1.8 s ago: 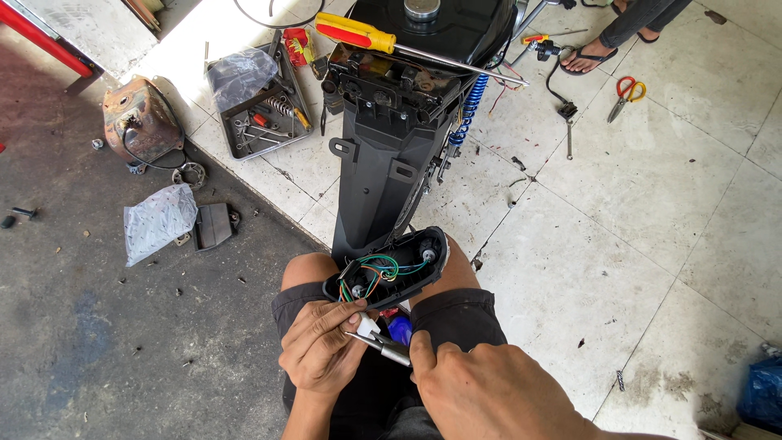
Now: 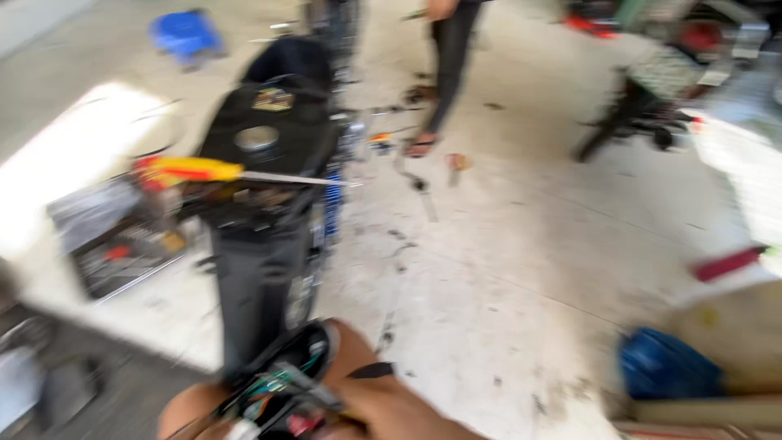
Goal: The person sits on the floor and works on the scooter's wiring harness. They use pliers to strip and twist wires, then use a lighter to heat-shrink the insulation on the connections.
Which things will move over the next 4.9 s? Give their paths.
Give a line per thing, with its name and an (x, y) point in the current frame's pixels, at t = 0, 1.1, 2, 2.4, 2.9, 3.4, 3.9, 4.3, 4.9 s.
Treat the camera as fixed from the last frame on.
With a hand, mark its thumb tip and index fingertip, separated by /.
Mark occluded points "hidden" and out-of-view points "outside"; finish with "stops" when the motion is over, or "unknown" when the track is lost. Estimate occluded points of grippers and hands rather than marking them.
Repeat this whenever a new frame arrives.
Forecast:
yellow-handled pliers: (312, 389) outside (299, 417) (308, 407) (344, 356) (355, 368) (330, 407) (348, 388) (321, 422)
white plastic wire connector: (242, 430) (261, 439) (267, 412) (253, 404) (308, 385) (322, 397) (312, 421) (319, 421) outside
left hand: outside/(234, 419) (264, 431)/(254, 419) (264, 412)/(255, 406) (253, 402)/(236, 399) (284, 407)/(279, 387) (282, 413)/(281, 401) (292, 429)/(299, 424) (290, 436)/(298, 430) outside/(287, 434)
right hand: (305, 414)/(301, 406) outside/(362, 421) (324, 439)/(331, 392) (331, 432)/(349, 411) (314, 399)/(322, 372) (327, 410)/(324, 382) (320, 430)/(317, 404) (327, 430)/(326, 399) outside/(308, 428)

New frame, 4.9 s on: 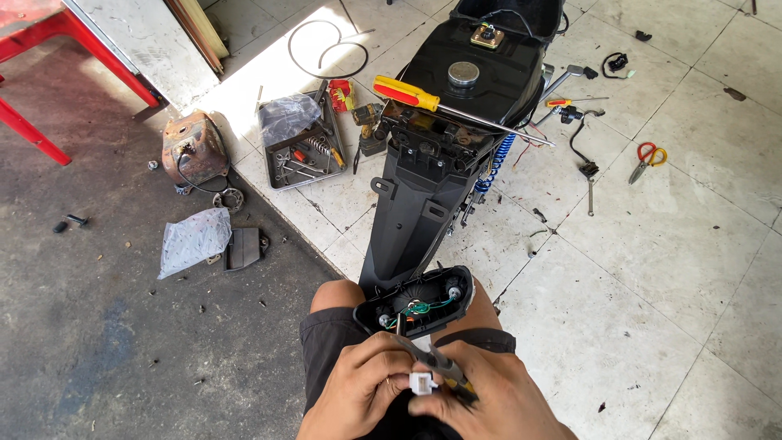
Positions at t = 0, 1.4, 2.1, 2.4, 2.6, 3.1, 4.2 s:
yellow-handled pliers: (442, 367) (435, 398) (426, 391) (420, 380) (426, 374) (448, 316) (459, 326)
white plastic wire connector: (422, 383) (399, 372) (402, 369) (402, 366) (405, 366) (436, 338) (422, 348)
left hand: (412, 376)/(420, 364) (389, 376)/(408, 356) (396, 372)/(411, 353) (399, 371)/(415, 354) (398, 368)/(413, 352) (429, 349)/(426, 329) (406, 350)/(404, 346)
right hand: (419, 405)/(428, 366) (443, 414)/(492, 407) (426, 397)/(475, 407) (434, 388)/(468, 397) (435, 393)/(469, 389) (423, 348)/(429, 327) (423, 356)/(429, 342)

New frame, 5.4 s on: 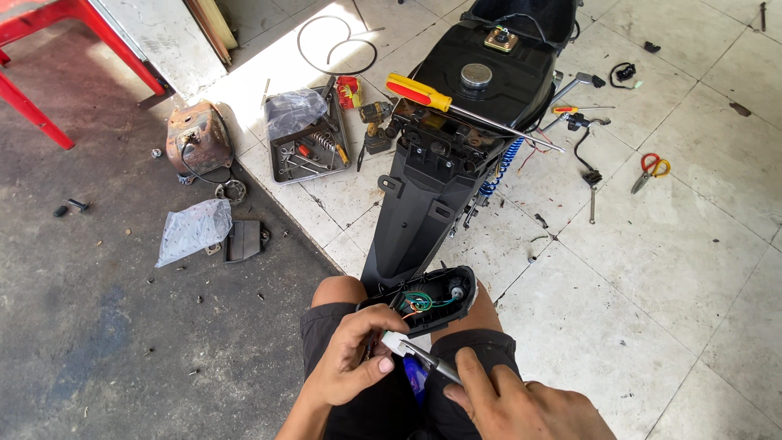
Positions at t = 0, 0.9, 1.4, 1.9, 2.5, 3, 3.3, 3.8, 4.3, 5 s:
yellow-handled pliers: (442, 368) (417, 365) (425, 346) (418, 338) (473, 312) (467, 318) (472, 338) (482, 332) (472, 323) (453, 319)
white plastic wire connector: (395, 342) (395, 348) (397, 334) (398, 325) (420, 330) (440, 337) (442, 345) (448, 355) (436, 353) (418, 338)
left hand: (392, 356)/(404, 334) (384, 351)/(407, 344) (383, 336)/(408, 328) (385, 328)/(406, 317) (417, 341)/(422, 322) (422, 340)/(427, 334) (427, 350)/(427, 344) (443, 367)/(424, 360) (436, 361)/(425, 375) (414, 346)/(403, 317)
right hand: (451, 392)/(470, 353) (457, 375)/(445, 333) (476, 377)/(451, 320) (464, 366)/(443, 317) (448, 347)/(460, 329) (440, 342)/(445, 328) (444, 351)/(451, 338) (449, 354)/(452, 347) (447, 338)/(439, 344) (425, 347)/(418, 322)

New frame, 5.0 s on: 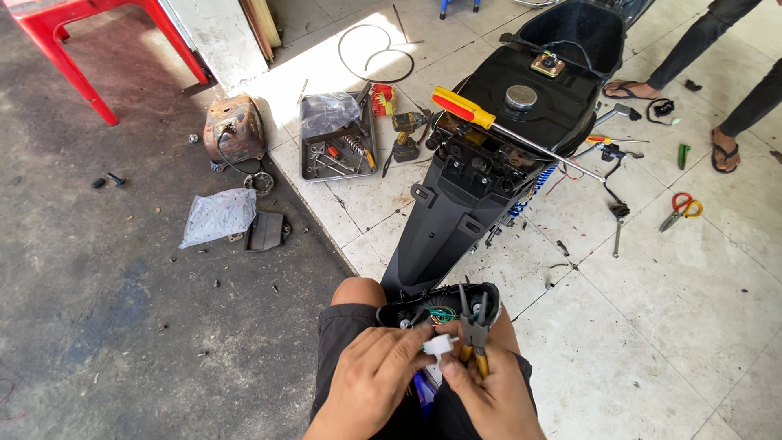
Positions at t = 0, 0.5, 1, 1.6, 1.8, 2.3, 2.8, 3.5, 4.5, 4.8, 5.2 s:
yellow-handled pliers: (473, 334) (506, 403) (511, 428) (478, 413) (459, 410) (436, 400) (433, 396) (438, 388) (442, 393) (465, 370) (489, 334)
white plastic wire connector: (437, 347) (392, 364) (407, 380) (416, 374) (414, 378) (414, 376) (401, 374) hidden (406, 366) (432, 362) (465, 361)
left hand: (434, 354)/(428, 324) (396, 361)/(403, 348) (411, 371)/(411, 364) (412, 369)/(420, 358) (415, 377)/(421, 361) (415, 374)/(421, 361) (415, 372)/(421, 357) (415, 364)/(426, 354) (421, 368)/(422, 355) (431, 359)/(432, 347) (452, 368)/(458, 354)
right hand: (443, 357)/(437, 332) (496, 382)/(503, 420) outside/(507, 411) (514, 430)/(492, 393) outside/(474, 394) (478, 418)/(459, 386) (483, 410)/(456, 384) (491, 432)/(465, 370) (508, 431)/(469, 375) (452, 422)/(462, 361) (460, 362)/(470, 346)

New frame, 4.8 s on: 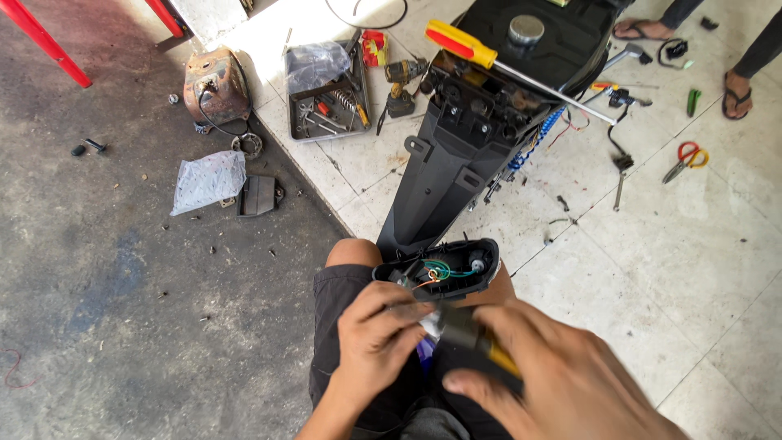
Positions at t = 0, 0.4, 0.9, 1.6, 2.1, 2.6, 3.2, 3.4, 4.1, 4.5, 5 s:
yellow-handled pliers: (464, 330) (490, 294) (542, 278) (496, 366) (463, 372) (462, 368) (448, 357) (445, 359) (524, 296) (547, 313) (544, 309)
white plastic wire connector: (430, 323) (464, 321) (490, 310) (405, 337) (414, 340) (419, 341) (428, 336) (430, 338) (476, 328) (486, 334) (475, 331)
left hand: (429, 320)/(429, 308) (451, 329)/(457, 315) (413, 314)/(421, 288) (399, 333)/(406, 319) (410, 336)/(413, 323) (414, 338)/(420, 325) (424, 337)/(430, 324) (429, 338)/(434, 325) (470, 327)/(468, 315) (471, 342)/(475, 329) (463, 363)/(461, 308)
right hand: (451, 382)/(461, 321) (459, 322)/(470, 306) (497, 309)/(509, 309) (524, 392)/(507, 349) (489, 394)/(489, 357) (483, 397)/(492, 354) (476, 383)/(490, 352) (501, 388)/(487, 346) (480, 341)/(507, 327) (489, 338)/(510, 334) (476, 345)/(498, 328)

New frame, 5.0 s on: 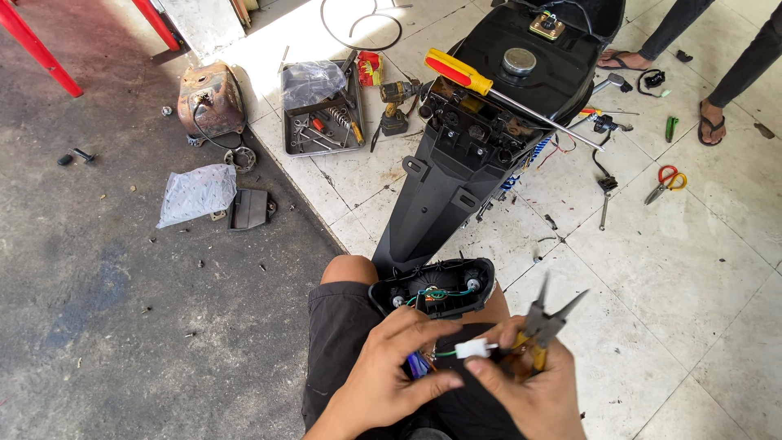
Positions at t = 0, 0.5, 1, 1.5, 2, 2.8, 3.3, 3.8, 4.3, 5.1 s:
yellow-handled pliers: (539, 329) (506, 407) (499, 419) (463, 410) (451, 418) (450, 407) (451, 396) (451, 388) (445, 382) (441, 387)
white plastic wire connector: (472, 350) (431, 376) (413, 378) (413, 377) (410, 375) (412, 369) (412, 363) (411, 360) stops
left hand: (462, 384)/(459, 327) (431, 390)/(430, 356) (425, 378)/(432, 352) (420, 375)/(426, 353) (416, 368)/(416, 358) (416, 359)/(414, 349) (419, 358)/(413, 345) (419, 354)/(412, 341) (420, 354)/(410, 341) (422, 346)/(410, 338)
right hand: (473, 364)/(495, 347) (521, 414)/(505, 417) (527, 433)/(527, 402) (484, 431)/(497, 394) (472, 431)/(484, 403) (468, 428)/(490, 394) (465, 414)/(491, 384) (468, 415)/(486, 374) (458, 412)/(481, 373) (454, 408)/(479, 377)

